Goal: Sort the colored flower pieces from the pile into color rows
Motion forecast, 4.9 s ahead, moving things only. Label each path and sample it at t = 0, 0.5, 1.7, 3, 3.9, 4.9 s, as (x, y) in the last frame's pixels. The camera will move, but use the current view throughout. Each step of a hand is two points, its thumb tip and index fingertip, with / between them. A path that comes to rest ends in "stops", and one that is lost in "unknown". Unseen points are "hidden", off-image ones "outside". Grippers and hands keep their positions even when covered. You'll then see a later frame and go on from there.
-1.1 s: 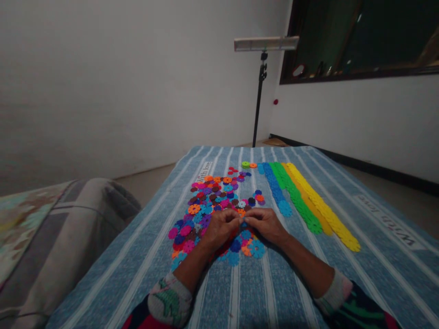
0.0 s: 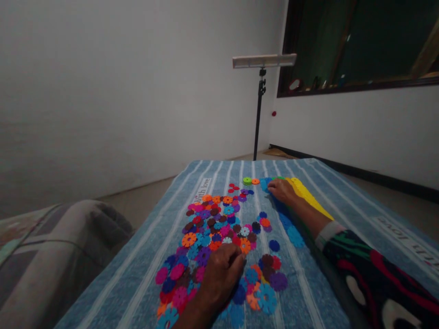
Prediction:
small light blue flower piece: hidden hidden hidden (247, 287) (252, 271) (254, 270)
left hand: (242, 255)/(240, 267) (242, 258)/(241, 270) (244, 258)/(243, 269) (251, 295)/(246, 287) (247, 269)/(249, 273) (252, 273)/(260, 272)
right hand: (270, 189)/(267, 192) (270, 188)/(267, 190) (267, 200)/(264, 204) (252, 282)/(252, 276) (257, 275)/(259, 282) (257, 267)/(255, 273)

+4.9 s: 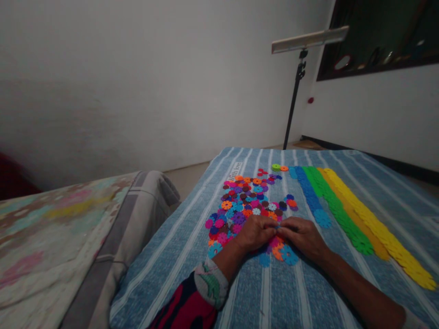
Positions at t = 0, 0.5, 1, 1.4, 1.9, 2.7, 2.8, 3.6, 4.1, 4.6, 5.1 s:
small light blue flower piece: (277, 228) (277, 223) (286, 194) (292, 173) stops
right hand: (279, 229)/(277, 234) (279, 227)/(274, 230) (290, 193)/(287, 198) (296, 172)/(295, 176) (296, 173)/(295, 174) (277, 210)/(277, 216) (279, 214)/(278, 220) (283, 219)/(282, 223) (267, 244)/(274, 247) (290, 253)/(285, 254) (294, 249)/(289, 255)

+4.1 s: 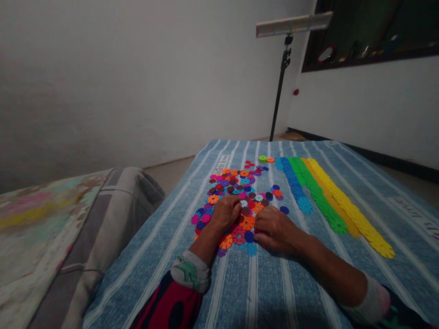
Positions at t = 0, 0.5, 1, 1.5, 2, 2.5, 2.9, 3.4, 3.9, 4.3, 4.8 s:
large light blue flower piece: (274, 243) (275, 243) (277, 243) (303, 202) (303, 200) (305, 206) (305, 206) (305, 206) (305, 206) (305, 206) hidden
large light blue flower piece: hidden hidden hidden (238, 235) (238, 235) (238, 235) (241, 240) (237, 239) (239, 239) (239, 246) (302, 200)
right hand: (253, 236)/(260, 238) (275, 242)/(271, 243) (279, 238)/(275, 244) (307, 202)/(304, 206) (300, 200)/(295, 202) (243, 254)/(246, 251) (244, 237)/(247, 235) (235, 249)/(236, 235) (234, 248)/(237, 234) (237, 249)/(237, 243) (299, 195)/(299, 198)

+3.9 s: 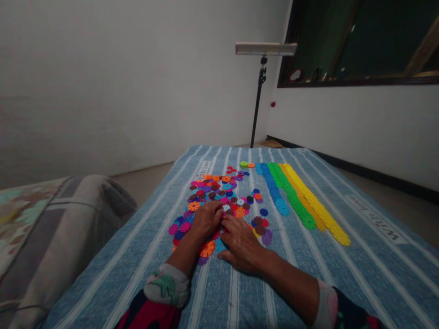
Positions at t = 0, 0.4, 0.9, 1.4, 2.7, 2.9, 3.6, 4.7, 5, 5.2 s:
large light blue flower piece: (221, 247) (221, 254) (279, 203) (282, 205) (285, 213) stops
left hand: (220, 210)/(223, 214) (220, 210)/(223, 212) (219, 211)/(221, 216) (220, 211)/(221, 216) (234, 222)/(235, 225) (230, 221)/(234, 225) (225, 218)/(229, 220) (213, 213)/(218, 215) (211, 213)/(214, 216) (215, 217)/(215, 220)
right hand: (216, 258)/(220, 242) (219, 258)/(219, 251) (277, 199)/(277, 201) (285, 202)/(282, 202) (257, 216)/(255, 222) (257, 216)/(255, 222) (251, 219)/(249, 224) (233, 217)/(234, 216) stops

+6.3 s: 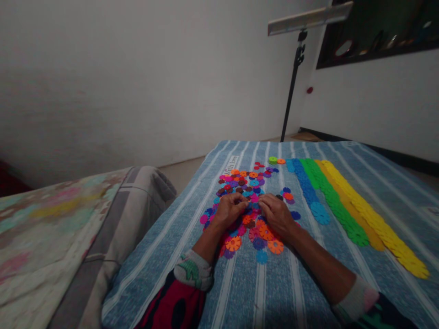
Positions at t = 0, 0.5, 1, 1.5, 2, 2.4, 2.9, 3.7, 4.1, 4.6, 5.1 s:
small light blue flower piece: (247, 202) (257, 206) (257, 208) (291, 167) (290, 167) (292, 168) stops
left hand: (248, 204)/(247, 207) (258, 206)/(252, 209) (257, 207)/(257, 210) (248, 203)/(251, 206) (245, 203)/(251, 204) (243, 201)/(248, 203) (222, 195)/(227, 192) (231, 200)/(236, 199) (234, 201)/(238, 201) stops
right hand: (261, 202)/(256, 208) (259, 203)/(258, 212) (261, 208)/(255, 211) (294, 167)/(291, 169) (294, 167)/(292, 169) (296, 165)/(294, 166) (272, 182)/(273, 187) (244, 225)/(245, 229) (236, 233)/(236, 234) (257, 230)/(260, 237) (265, 265)/(256, 254)

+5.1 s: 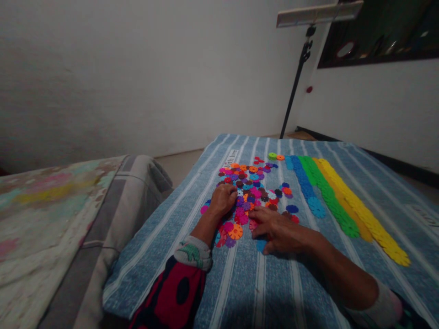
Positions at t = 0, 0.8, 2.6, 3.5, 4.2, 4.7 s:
small light blue flower piece: (261, 245) (259, 242) (294, 194) (291, 191) (287, 166) (286, 164)
left hand: (236, 193)/(238, 197) (234, 192)/(237, 196) (256, 205)/(258, 205) (265, 205)/(271, 198) (262, 205)/(267, 204) (262, 206)/(266, 205)
right hand: (264, 253)/(255, 243) (258, 246)/(261, 247) (294, 195)/(290, 197) (292, 193)/(287, 192) (290, 166)/(286, 169) (289, 165)/(285, 164)

